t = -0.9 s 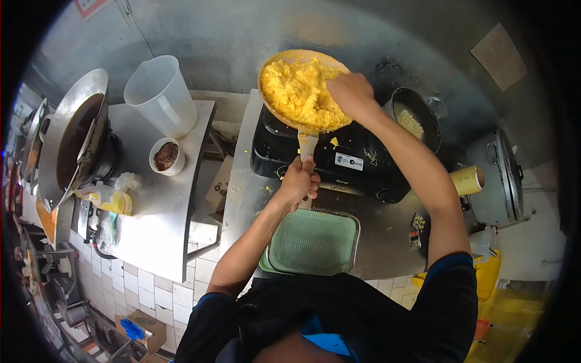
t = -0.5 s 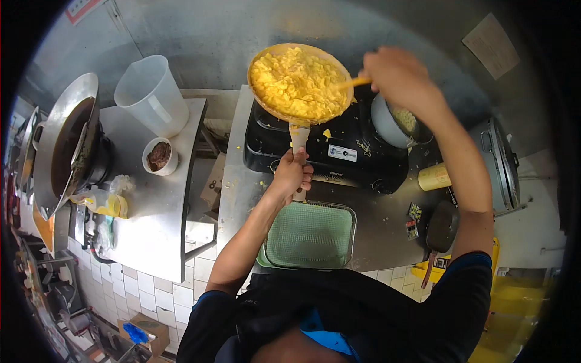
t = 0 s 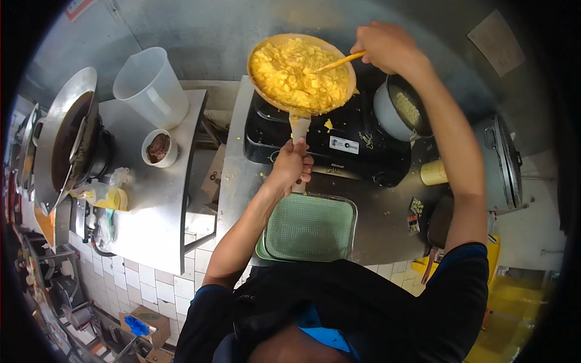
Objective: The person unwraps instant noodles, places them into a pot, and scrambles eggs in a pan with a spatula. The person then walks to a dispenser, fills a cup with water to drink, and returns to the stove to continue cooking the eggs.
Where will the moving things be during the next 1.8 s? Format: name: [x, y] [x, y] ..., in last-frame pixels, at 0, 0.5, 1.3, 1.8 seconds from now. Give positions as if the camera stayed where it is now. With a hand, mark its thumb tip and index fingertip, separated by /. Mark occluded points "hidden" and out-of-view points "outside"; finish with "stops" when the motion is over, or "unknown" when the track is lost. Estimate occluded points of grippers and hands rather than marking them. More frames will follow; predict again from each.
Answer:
yellow spatula: [338, 63] [348, 60] [322, 87] [319, 98]
left hand: [303, 136]/[306, 148] [302, 136]/[306, 146] [298, 135]/[306, 146] [224, 214]/[225, 218]
right hand: [366, 55]/[361, 52] [359, 55]/[361, 55] [332, 97]/[332, 83] [370, 259]/[376, 256]

